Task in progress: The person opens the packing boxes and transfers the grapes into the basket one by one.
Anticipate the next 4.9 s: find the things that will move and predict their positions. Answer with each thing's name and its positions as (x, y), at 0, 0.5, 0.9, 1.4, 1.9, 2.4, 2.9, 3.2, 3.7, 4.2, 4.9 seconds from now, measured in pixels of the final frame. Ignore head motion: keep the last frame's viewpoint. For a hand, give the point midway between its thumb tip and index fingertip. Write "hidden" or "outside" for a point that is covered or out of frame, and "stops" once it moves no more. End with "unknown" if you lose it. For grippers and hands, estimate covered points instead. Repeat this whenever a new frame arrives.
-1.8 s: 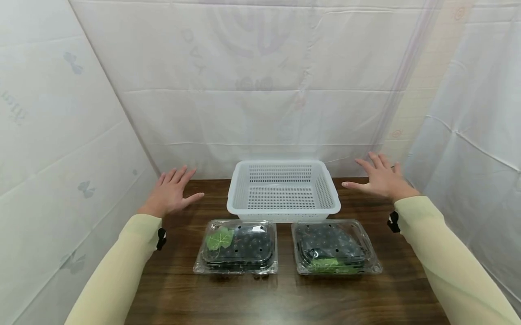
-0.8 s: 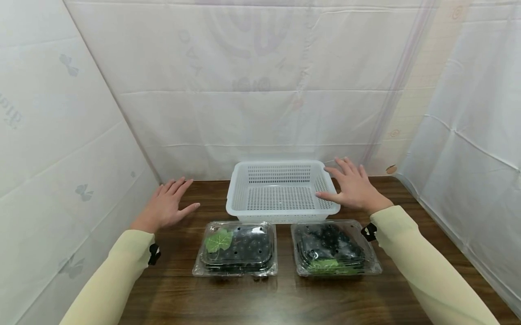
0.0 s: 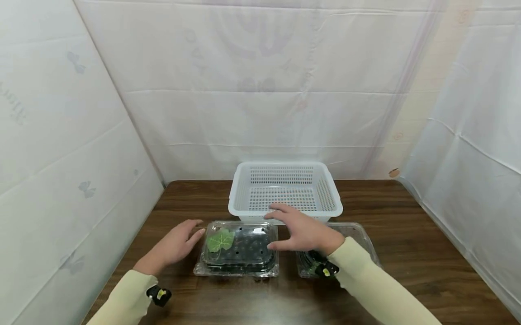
left hand: (196, 226) (197, 238) (198, 240) (198, 242) (197, 243) stops
right hand: (259, 232) (241, 258) (237, 263) (235, 263) (233, 262) (219, 264) (206, 263) (204, 262) (202, 257) stops

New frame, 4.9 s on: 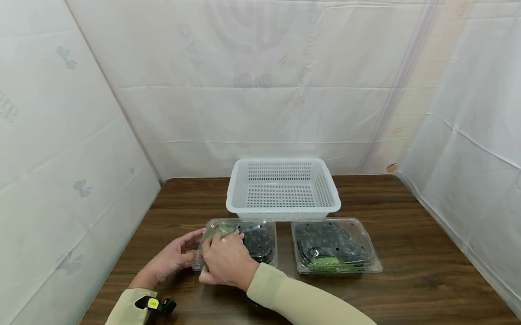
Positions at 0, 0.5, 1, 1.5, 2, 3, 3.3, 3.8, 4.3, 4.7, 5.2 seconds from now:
clear plastic clamshell box: (236, 246) (236, 246) (235, 246) (236, 246) (236, 247) (234, 246) (233, 246) (233, 247) (232, 245) (230, 246) (224, 247)
bunch of dark grapes with green leaf: (236, 246) (236, 246) (236, 246) (236, 246) (236, 246) (236, 246) (236, 246) (236, 246) (236, 246) (236, 246) (225, 256)
left hand: (196, 244) (196, 244) (197, 243) (199, 246) (198, 245) (195, 245) (194, 246) (194, 246) (192, 247) (191, 248) (185, 247)
right hand: (201, 254) (201, 254) (201, 245) (204, 252) (207, 255) (236, 253) (238, 254) (237, 254) (239, 245) (236, 241) (231, 232)

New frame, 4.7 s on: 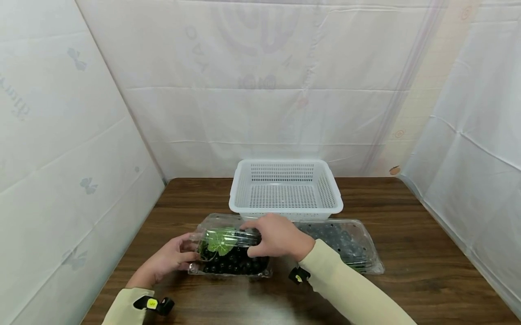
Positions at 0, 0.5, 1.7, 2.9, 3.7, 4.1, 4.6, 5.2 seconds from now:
clear plastic clamshell box: (232, 246) (227, 246) (219, 244) (212, 241) (211, 241) (212, 246) (211, 253) (214, 258)
bunch of dark grapes with green leaf: (232, 252) (227, 253) (217, 254) (197, 253) (196, 251) (191, 253) (188, 257) (192, 258)
left hand: (194, 247) (188, 245) (177, 243) (177, 220) unknown
right hand: (238, 241) (233, 231) (226, 215) (231, 214) (239, 213) (241, 225) (247, 253) (259, 261)

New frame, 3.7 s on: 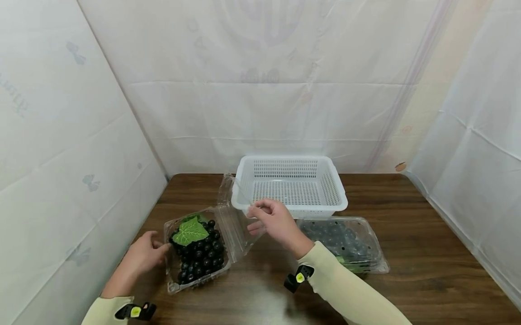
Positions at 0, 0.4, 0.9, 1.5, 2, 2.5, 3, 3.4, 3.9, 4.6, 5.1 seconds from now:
clear plastic clamshell box: (213, 238) (214, 243) (213, 250) (216, 255) (221, 256) (222, 257) (225, 253) (229, 253) (233, 252) stops
bunch of dark grapes with green leaf: (198, 249) (193, 251) (190, 255) (194, 256) (198, 257) (198, 258) (201, 253) (203, 252) (210, 249) stops
right hand: (242, 210) (243, 222) (249, 251) (262, 259) (270, 259) (274, 263) (280, 268) (285, 269) (271, 257) (244, 239) (223, 235)

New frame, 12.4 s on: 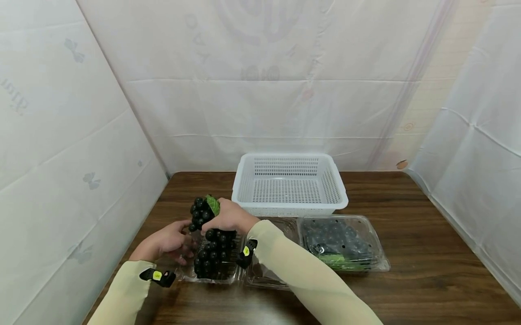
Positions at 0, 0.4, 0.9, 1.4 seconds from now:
bunch of dark grapes with green leaf: (214, 237) (215, 232) (219, 221) (225, 209)
right hand: (201, 214) (203, 210) (206, 206) (212, 194)

